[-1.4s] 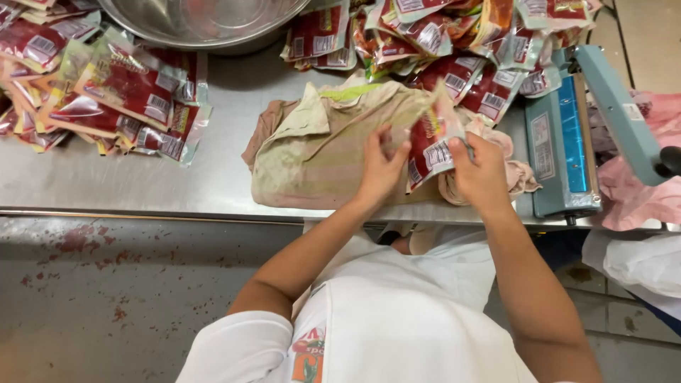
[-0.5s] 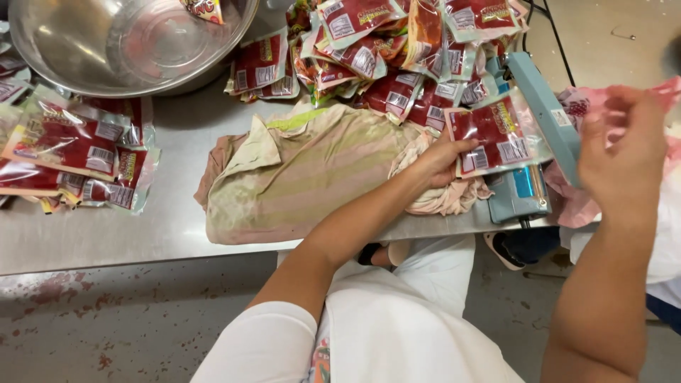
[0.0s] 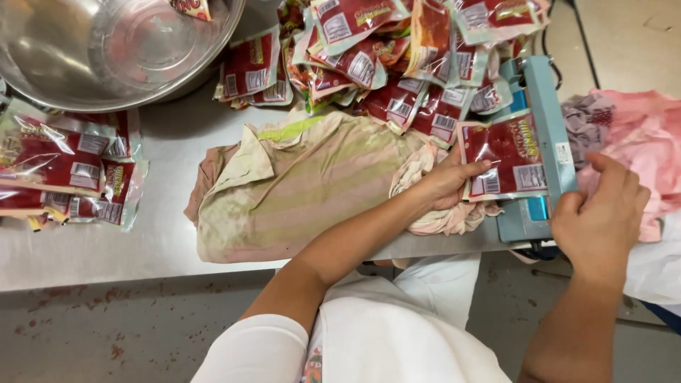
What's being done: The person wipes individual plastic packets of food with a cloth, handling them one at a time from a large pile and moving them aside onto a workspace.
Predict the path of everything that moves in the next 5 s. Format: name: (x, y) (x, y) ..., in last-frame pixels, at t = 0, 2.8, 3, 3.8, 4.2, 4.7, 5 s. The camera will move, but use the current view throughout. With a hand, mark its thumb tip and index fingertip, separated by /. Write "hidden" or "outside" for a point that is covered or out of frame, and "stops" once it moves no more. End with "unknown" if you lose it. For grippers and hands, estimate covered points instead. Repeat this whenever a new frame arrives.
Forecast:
red chicken food packet: (504, 157) (217, 136) stops
red chicken food packet: (191, 7) hidden (347, 98) (378, 188) (382, 181) (381, 188) (386, 176)

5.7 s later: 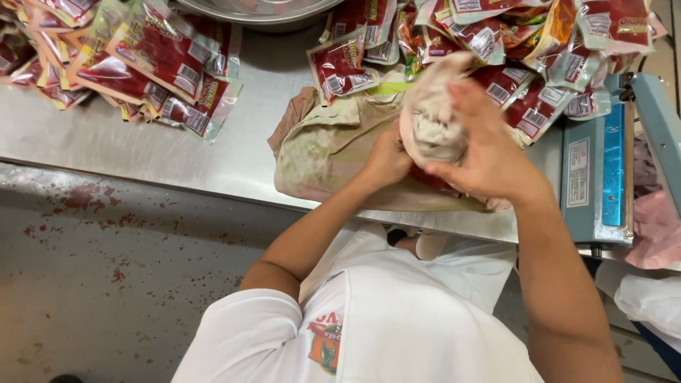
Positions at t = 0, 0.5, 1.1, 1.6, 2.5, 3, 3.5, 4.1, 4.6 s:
red chicken food packet: (434, 181) (434, 174) (438, 166) (444, 167) (454, 168) (455, 170) (448, 180) (479, 163) (596, 222)
pale pink wiping cloth: (438, 117) (457, 156) (498, 166) (422, 173) (538, 159) (545, 136) stops
left hand: (423, 142)/(434, 135) (430, 147)/(428, 147) (429, 138)/(429, 141) (421, 145)/(419, 148) (426, 141)/(424, 143) (424, 143)/(429, 151) (413, 158)/(416, 168) (426, 159)/(412, 121) (572, 211)/(562, 195)
right hand: (434, 165)/(446, 95) (443, 169)/(467, 150) (493, 138)/(537, 87) (423, 168)/(426, 133) (503, 166)/(513, 152) (497, 172)/(494, 174) (489, 181)/(488, 180) (508, 174)/(506, 176) (650, 232)/(646, 234)

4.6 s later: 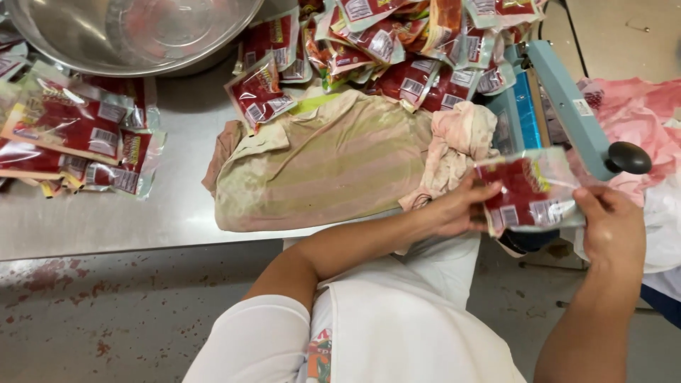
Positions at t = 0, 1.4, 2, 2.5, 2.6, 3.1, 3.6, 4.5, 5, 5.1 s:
red chicken food packet: (528, 191) (517, 127) (507, 129) (506, 131) (506, 131) (509, 131) (505, 134) (509, 141) (381, 169) (381, 169)
blue-grey heat sealer arm with black knob: (569, 106) hidden (549, 112) (548, 112) (548, 113) (555, 110) (550, 115) (566, 105) stops
left hand: (497, 189)/(492, 173) (520, 115)/(469, 115) (504, 121)/(479, 121) (491, 130)/(477, 120) (490, 131)/(477, 118) (492, 132)/(478, 120) (488, 128)/(476, 120) (496, 138)/(482, 116) (348, 154)/(338, 130) (339, 162)/(329, 153)

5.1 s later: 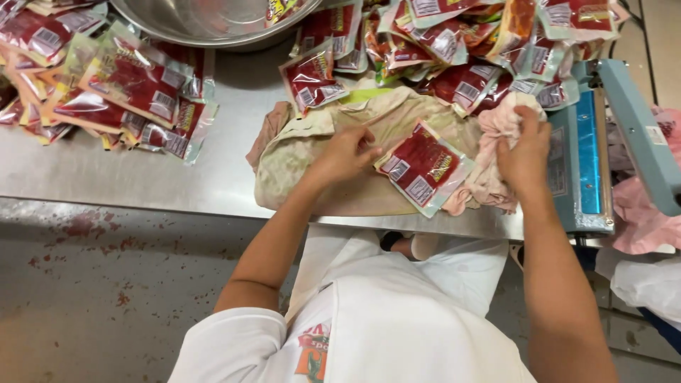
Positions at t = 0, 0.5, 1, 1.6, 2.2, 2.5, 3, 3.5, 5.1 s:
red chicken food packet: (425, 167) (390, 174) (422, 148) (414, 168) (411, 171) (415, 162) (414, 173) (414, 165) (418, 162)
pale pink wiping cloth: (497, 149) (426, 153) (436, 173) (456, 156) (456, 153) (461, 185) (467, 164) (473, 174) (513, 173)
left hand: (382, 154)/(373, 144) (372, 163)/(370, 164) (371, 163)/(371, 164) (376, 163)/(372, 166) (374, 163)/(370, 166) (373, 165)/(370, 167) (374, 165)/(370, 168) (374, 166)/(370, 170) (460, 68)/(462, 35)
right hand: (499, 143)/(520, 109) (392, 164)/(388, 147) (387, 183)/(398, 164) (429, 163)/(444, 127) (414, 151)/(423, 127) (414, 212)/(432, 194) (409, 159)/(413, 133) (439, 184)/(448, 158) (494, 178)/(513, 158)

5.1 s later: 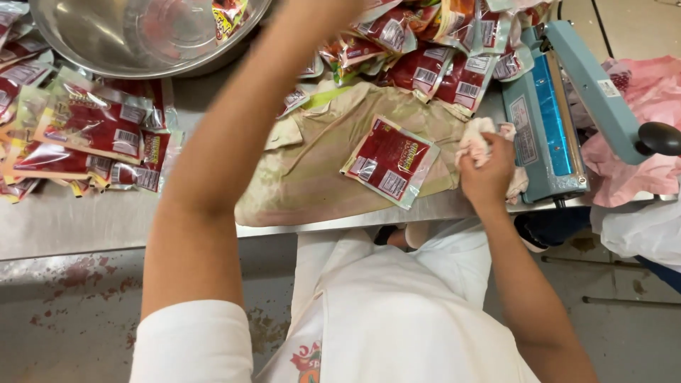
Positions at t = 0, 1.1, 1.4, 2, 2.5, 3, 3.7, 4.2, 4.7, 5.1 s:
red chicken food packet: (390, 162) (390, 162) (390, 162) (390, 162) (390, 162) (390, 162) (380, 162) (337, 140) (288, 15) (288, 15)
red chicken food packet: (230, 17) (230, 17) (230, 17) (230, 17) (230, 17) (230, 17) (230, 17) (230, 17) (234, 5) (246, 6)
pale pink wiping cloth: (485, 151) (488, 173) (483, 172) (479, 186) (480, 183) (466, 178) (442, 151) (462, 178) (457, 167) (456, 161)
left hand: (406, 59)/(402, 27) (403, 191)/(403, 189) (408, 185)/(404, 188) (406, 181)/(401, 189) (407, 221)/(400, 208) (383, 192)/(387, 187) (345, 170)/(343, 174) (315, 126)/(319, 129) outside (226, 0)/(229, 1)
right hand: (467, 159)/(481, 137) (441, 193)/(450, 159) (443, 184)/(458, 151) (421, 217)/(413, 198) (429, 216)/(413, 200) (457, 156)/(450, 144) (381, 135)/(380, 123) (445, 169)/(448, 154) (443, 165)/(444, 146) (441, 162)/(443, 142)

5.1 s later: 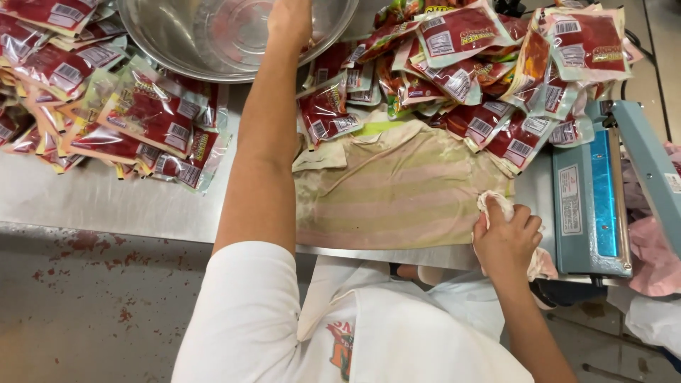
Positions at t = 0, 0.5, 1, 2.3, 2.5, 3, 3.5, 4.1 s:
red chicken food packet: (330, 36) (360, 49) (425, 204) (437, 202) (437, 198) (436, 197) (435, 200) (435, 205)
pale pink wiping cloth: (502, 221) (507, 216) (515, 233) (515, 233) (497, 233) (501, 227) (418, 214) (480, 225)
left hand: (303, 19)/(305, 21) (344, 53)/(353, 55) (430, 194)/(435, 192) (399, 186)/(399, 185) (403, 185)/(402, 180) (406, 181)/(403, 180) (412, 195)/(404, 192) (408, 190)/(410, 189)
right hand: (485, 217)/(490, 199) (496, 201)/(511, 186) (437, 195)/(438, 193) (471, 208)/(474, 209) (490, 206)/(497, 191) (489, 236)/(509, 192) (412, 210)/(409, 179) (501, 222)/(513, 205)

